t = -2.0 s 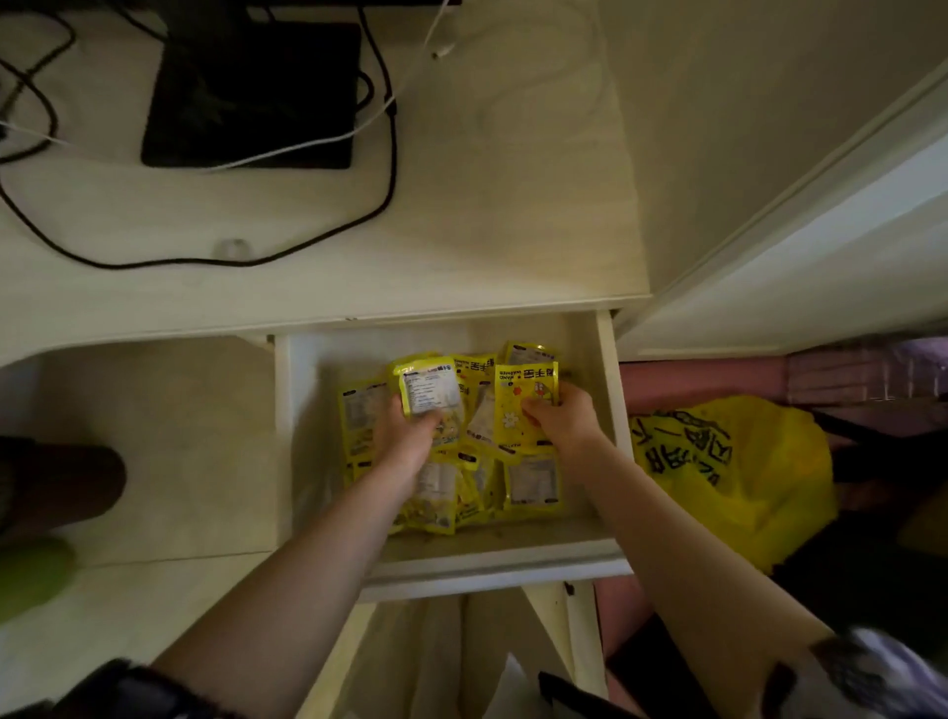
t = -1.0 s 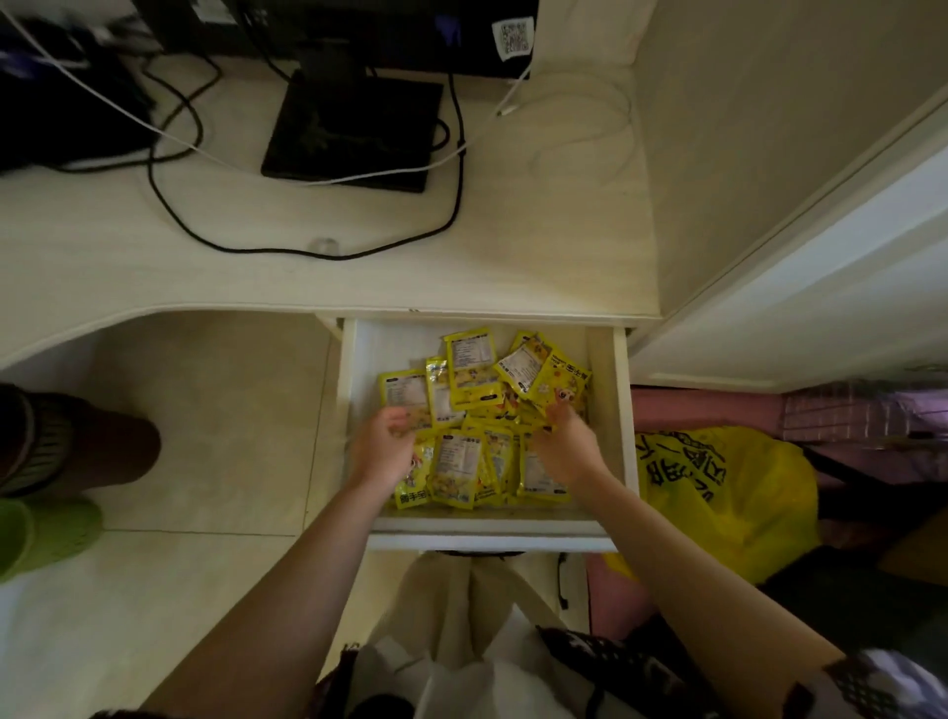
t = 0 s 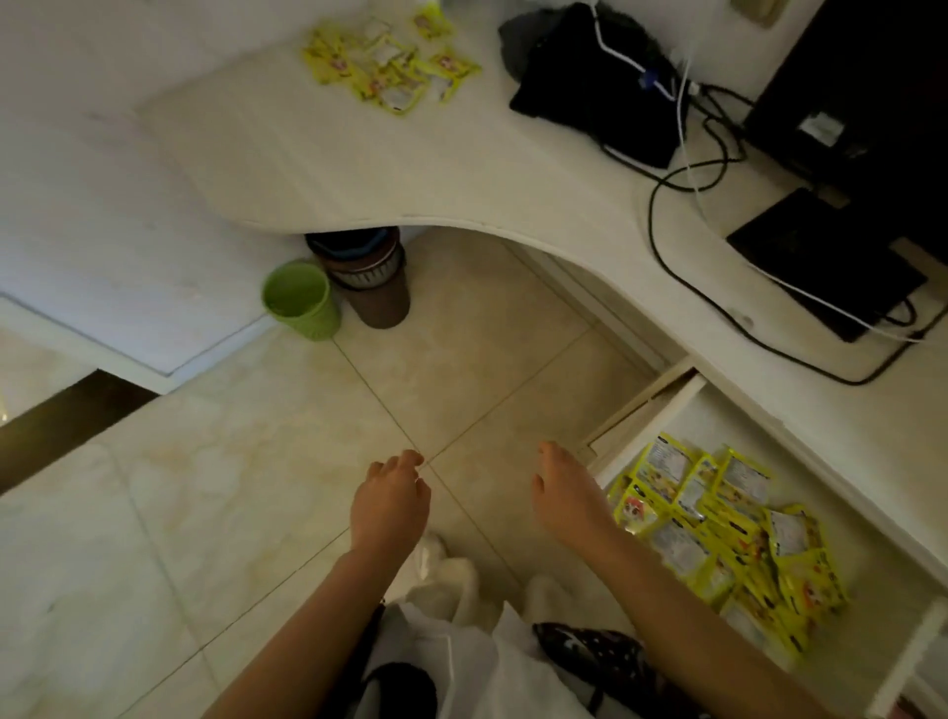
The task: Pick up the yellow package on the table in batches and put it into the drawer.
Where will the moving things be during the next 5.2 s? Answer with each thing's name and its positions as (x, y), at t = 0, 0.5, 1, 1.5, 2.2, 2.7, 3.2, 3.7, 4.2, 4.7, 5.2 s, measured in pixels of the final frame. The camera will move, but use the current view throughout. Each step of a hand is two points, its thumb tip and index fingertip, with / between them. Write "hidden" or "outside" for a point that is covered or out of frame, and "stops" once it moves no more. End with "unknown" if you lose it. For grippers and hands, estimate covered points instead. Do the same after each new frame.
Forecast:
bunch of yellow packets: hidden (378, 80) (378, 80) (378, 80) (378, 80) (384, 82) (368, 110) (346, 98) (329, 62) (334, 69) (316, 77)
bunch of yellow packets: (449, 67) (449, 67) (449, 67) (449, 67) (449, 67) (446, 60) (453, 71) (446, 48) (436, 92) (438, 96) (454, 72)
left hand: (418, 472)/(419, 451) (320, 366)/(322, 349) (347, 223)/(349, 217) (350, 145)/(353, 143) (358, 65)/(361, 68) (373, 75)/(370, 79) (366, 99)/(355, 89) (340, 82)/(332, 81) (328, 50)/(319, 53) (343, 68)/(306, 59) (326, 75)/(309, 72)
right hand: (538, 471)/(542, 448) (424, 351)/(430, 335) (426, 193)/(429, 185) (430, 119)/(433, 118) (436, 69)/(444, 71) (447, 50)/(456, 48) (455, 64)/(466, 51) (442, 34)/(450, 33) (432, 71)/(442, 72) (435, 76)/(444, 79) (448, 47)/(463, 46)

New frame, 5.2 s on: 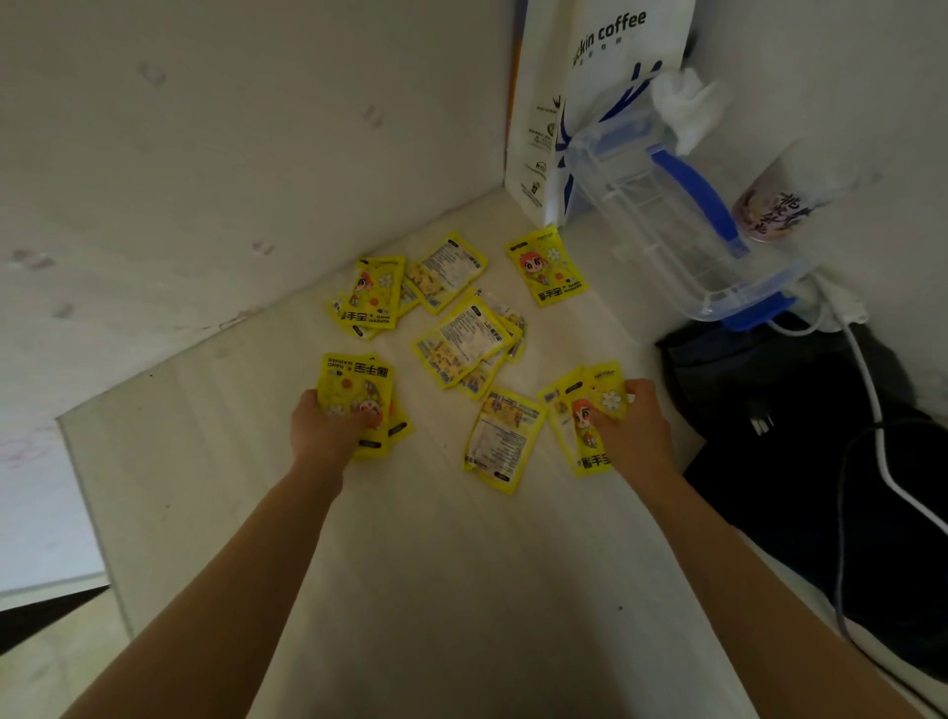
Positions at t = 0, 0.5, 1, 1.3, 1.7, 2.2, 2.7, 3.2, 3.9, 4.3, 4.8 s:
bunch of yellow packets: (358, 403) (423, 367) (464, 359) (438, 369) (389, 431) (393, 511) (385, 584) outside outside outside outside
bunch of yellow packets: (590, 418) (528, 452) (499, 433) (489, 436) (508, 449) (568, 512) (553, 638) outside outside outside outside
left hand: (375, 413)/(347, 398) (437, 378)/(426, 354) (452, 372)/(429, 349) (441, 380)/(414, 363) (402, 441)/(379, 423) (405, 517)/(389, 498) (400, 599)/(385, 565) outside outside outside outside
right hand: (591, 404)/(614, 390) (518, 440)/(528, 439) (507, 428)/(526, 412) (502, 429)/(513, 417) (508, 434)/(527, 430) (567, 501)/(584, 492) (556, 632)/(578, 627) outside outside outside outside

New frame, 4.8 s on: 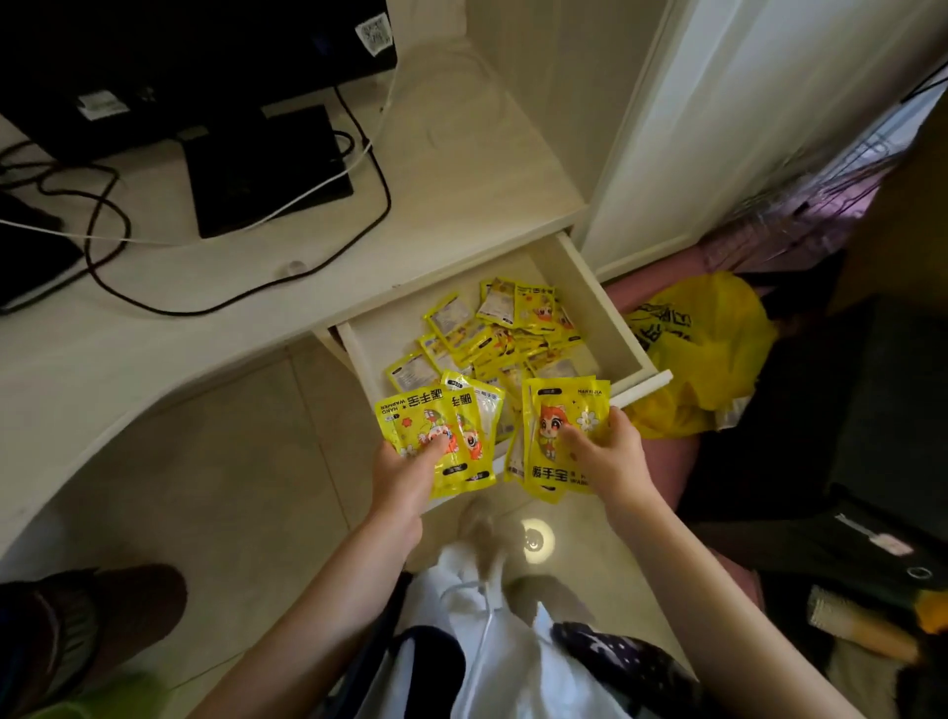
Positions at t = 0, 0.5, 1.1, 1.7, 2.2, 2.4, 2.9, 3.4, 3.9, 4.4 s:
bunch of yellow packets: (438, 436) (468, 399) (432, 377) (423, 340) (411, 340) stops
bunch of yellow packets: (561, 434) (582, 361) (519, 324) (484, 308) (509, 290) (513, 288) (515, 290) (515, 290) (515, 290) hidden
left hand: (447, 434)/(428, 425) (484, 392)/(457, 394) (442, 360)/(425, 377) (412, 353)/(411, 350) (396, 355)/(393, 357) (402, 356)/(403, 363) (433, 386)/(427, 386) (445, 508)/(436, 499) (327, 700)/(320, 687) outside
right hand: (560, 424)/(573, 410) (583, 349)/(587, 334) (510, 316)/(512, 309) (481, 294)/(488, 294) (508, 281)/(513, 283) (525, 292)/(523, 297) (547, 308)/(539, 302) (527, 397)/(511, 386) (397, 520)/(383, 510) (165, 665)/(157, 640)

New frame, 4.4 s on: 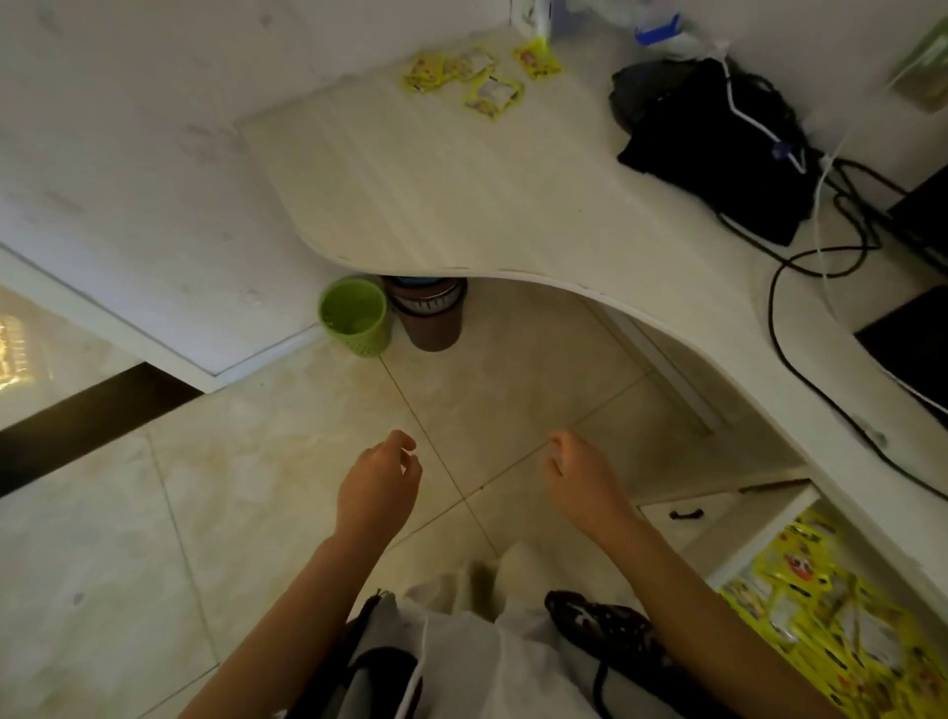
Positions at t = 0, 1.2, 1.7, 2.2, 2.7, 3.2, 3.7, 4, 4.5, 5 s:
bunch of yellow packets: (428, 71) (428, 71) (428, 71) (428, 71) (433, 76) (429, 88) (433, 98) (436, 103) (438, 108) (443, 61)
bunch of yellow packets: (493, 96) (493, 96) (493, 96) (493, 96) (484, 104) (494, 98) (540, 50) (527, 66) (530, 76) (537, 45)
left hand: (411, 450)/(412, 440) (410, 147)/(408, 151) (414, 93)/(411, 98) (428, 74)/(425, 59) (434, 83)/(435, 71) (431, 88)/(417, 49) (429, 94)/(423, 82) (430, 99)/(427, 82) (428, 104)/(426, 90) (440, 57)/(432, 38)
right hand: (548, 451)/(550, 430) (502, 136)/(507, 133) (499, 92)/(505, 93) (494, 93)/(483, 75) (499, 115)/(481, 100) (486, 100)/(495, 86) (532, 26)/(546, 45) (523, 62)/(544, 58) (524, 72)/(546, 64) (536, 39)/(551, 25)

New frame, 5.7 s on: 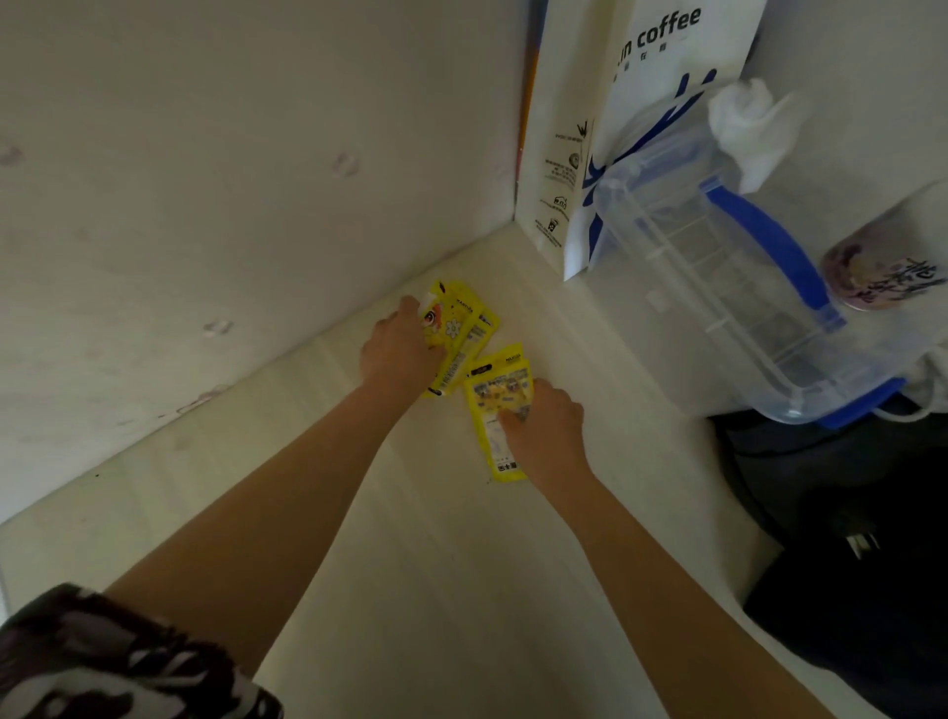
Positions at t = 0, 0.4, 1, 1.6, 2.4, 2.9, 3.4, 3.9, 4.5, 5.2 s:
bunch of yellow packets: (452, 334) (436, 388) (379, 655) outside outside hidden hidden outside outside outside
bunch of yellow packets: (504, 415) (521, 440) (584, 675) outside outside hidden hidden hidden outside outside
left hand: (439, 351)/(417, 322) (433, 404)/(408, 381) (392, 684)/(340, 642) outside outside unknown
right hand: (503, 406)/(518, 400) (525, 435)/(539, 417) (575, 671)/(586, 634) outside outside unknown

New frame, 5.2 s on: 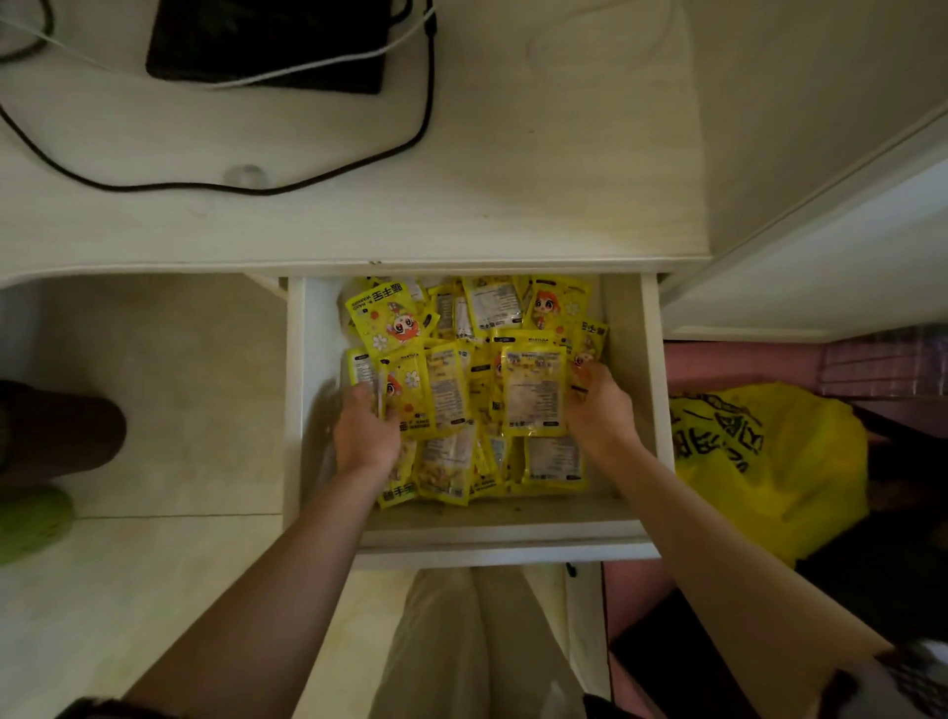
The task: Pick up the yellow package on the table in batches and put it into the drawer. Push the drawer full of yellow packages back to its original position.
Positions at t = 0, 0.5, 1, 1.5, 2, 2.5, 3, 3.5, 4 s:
white wooden drawer: (474, 415) (474, 415) (474, 415) (474, 415) (474, 415) (474, 415) (474, 303) (470, 290) (469, 291)
left hand: (394, 404)/(374, 384) (380, 478)/(371, 452) (332, 586)/(341, 586) (350, 558)/(357, 545) (352, 511)/(352, 515) (351, 444)/(354, 446) (351, 346)/(354, 350) (353, 285)/(356, 286) (361, 288)/(362, 281)
right hand: (572, 387)/(577, 361) (581, 457)/(578, 422) (590, 600)/(579, 591) (594, 566)/(588, 550) (585, 514)/(580, 508) (572, 445)/(578, 439) (572, 342)/(569, 348) (562, 292)/(547, 288) (562, 290)/(557, 282)

